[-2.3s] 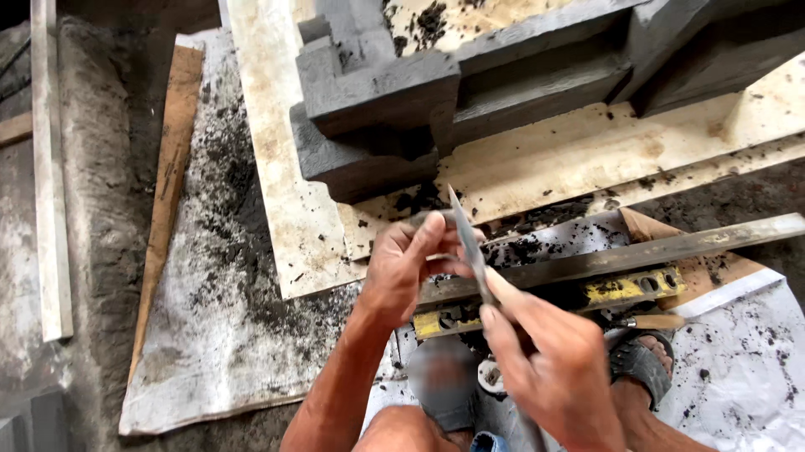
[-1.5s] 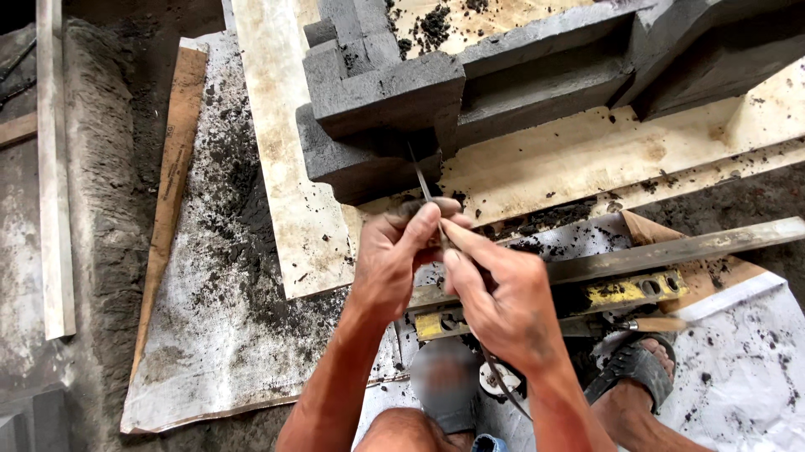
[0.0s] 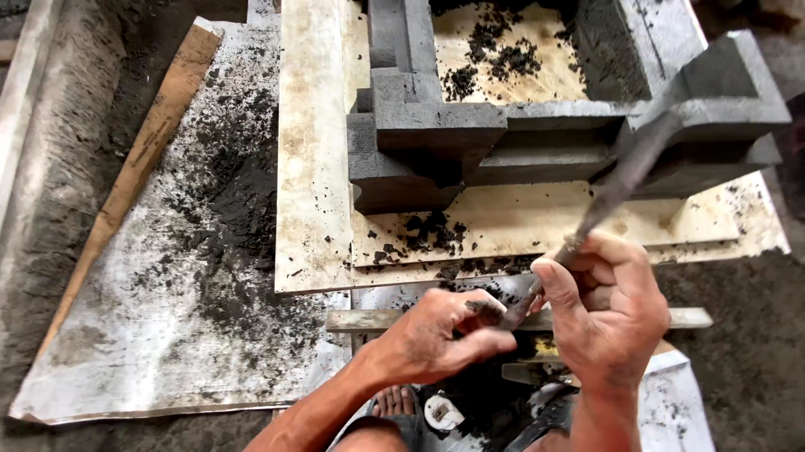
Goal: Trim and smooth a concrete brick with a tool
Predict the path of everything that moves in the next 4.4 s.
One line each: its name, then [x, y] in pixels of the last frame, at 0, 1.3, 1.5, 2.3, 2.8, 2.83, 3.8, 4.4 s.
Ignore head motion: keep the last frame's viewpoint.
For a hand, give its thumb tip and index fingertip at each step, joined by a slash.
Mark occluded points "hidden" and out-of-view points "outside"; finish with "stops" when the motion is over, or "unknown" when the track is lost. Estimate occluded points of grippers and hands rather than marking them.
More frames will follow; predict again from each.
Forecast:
double-ended metal carving knife: [561, 259] [370, 320] [342, 283] [331, 188] [323, 184] [322, 183] [503, 349] [535, 408]
left hand: [511, 333]/[503, 337] [422, 345]/[375, 355] [382, 277]/[367, 307] [379, 166]/[361, 193] [378, 172]/[353, 186] [379, 172]/[353, 185] [513, 327]/[527, 334] [475, 312]/[481, 336]
right hand: [540, 265]/[580, 243] [319, 388]/[316, 390] [343, 424]/[345, 386] [411, 415]/[416, 404] [412, 417]/[417, 407] [412, 417]/[417, 405] [486, 375]/[490, 361] [539, 418]/[526, 407]

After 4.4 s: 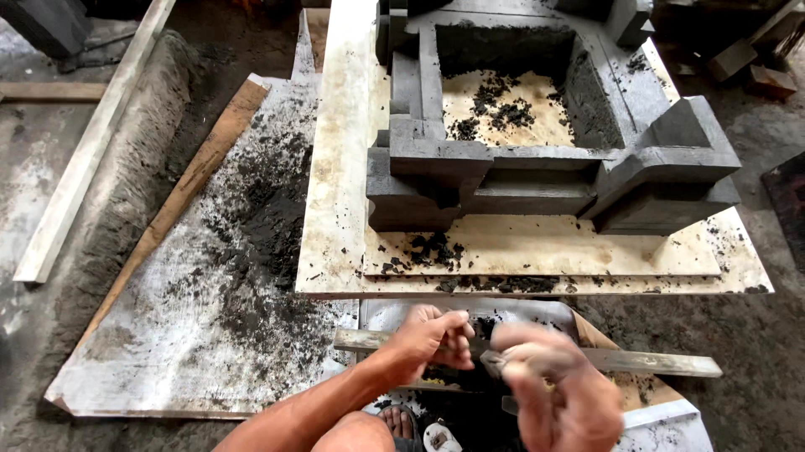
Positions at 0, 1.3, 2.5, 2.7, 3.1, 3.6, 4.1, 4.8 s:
double-ended metal carving knife: [506, 364] [449, 268] [448, 269] [450, 265] [454, 272] [454, 283] [451, 287] [464, 284]
left hand: [470, 314]/[474, 335] [439, 226]/[449, 227] [435, 224]/[454, 231] [439, 223]/[455, 230] [448, 232]/[461, 239] [448, 227]/[456, 234] [449, 229]/[455, 237] [456, 234]/[472, 244]
right hand: [507, 369]/[499, 366] [439, 248]/[430, 229] [435, 259]/[441, 230] [440, 255]/[444, 232] [447, 262]/[448, 240] [453, 255]/[441, 240] [449, 259]/[442, 245] [454, 270]/[462, 238]

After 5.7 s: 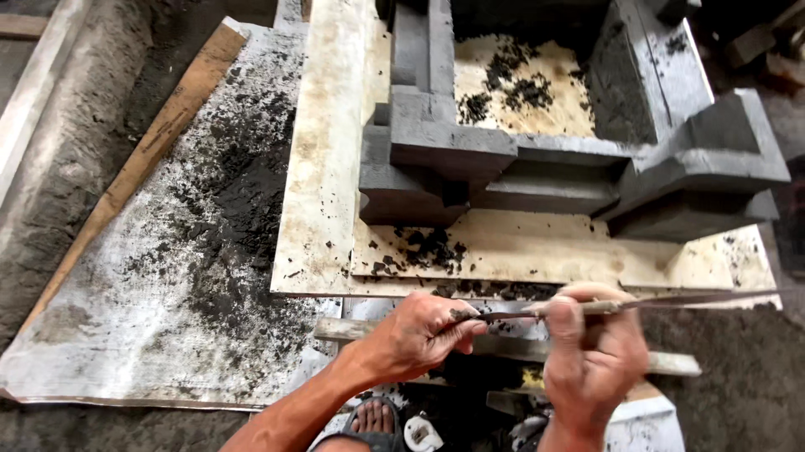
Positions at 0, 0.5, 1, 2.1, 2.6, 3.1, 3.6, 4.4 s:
double-ended metal carving knife: [581, 308] [598, 202] [576, 201] [575, 214] [524, 371] [478, 355] [471, 291] [458, 298]
left hand: [483, 329]/[469, 346] [437, 289]/[434, 287] [441, 287]/[431, 287] [445, 289]/[433, 285] [469, 326]/[471, 305] [431, 255]/[458, 263] [453, 250]/[469, 251] [450, 251]/[463, 257]
right hand: [567, 303]/[571, 300] [577, 188]/[571, 187] [557, 185]/[553, 189] [559, 198]/[555, 202] [506, 359]/[497, 374] [467, 360]/[468, 322] [456, 285]/[453, 250] [459, 282]/[446, 258]

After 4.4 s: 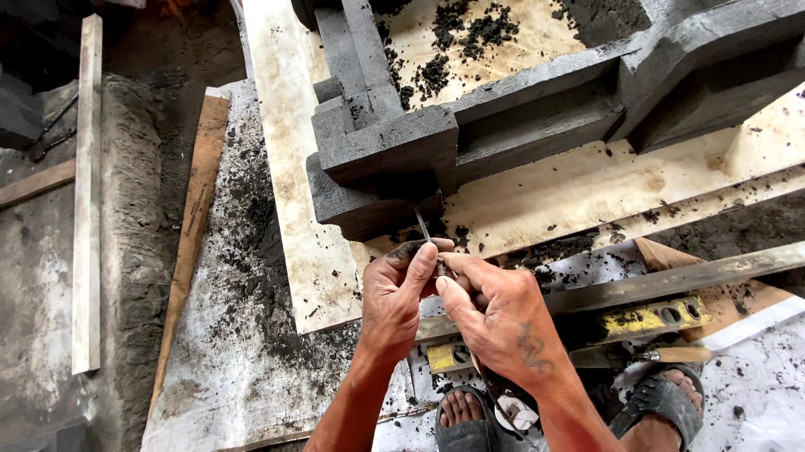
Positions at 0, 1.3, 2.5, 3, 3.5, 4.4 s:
double-ended metal carving knife: [454, 295] [457, 294] [549, 274] [547, 152] [563, 169] [537, 170]
left hand: [431, 249]/[452, 248] [435, 244]/[464, 245] [494, 329]/[487, 353] [446, 302]/[442, 321] [440, 296]/[432, 305] [444, 294]/[432, 295]
right hand: [444, 282]/[427, 259] [445, 281]/[440, 261] [525, 285]/[533, 268] [512, 164]/[518, 149] [540, 161]/[552, 159] [515, 165]/[531, 159]

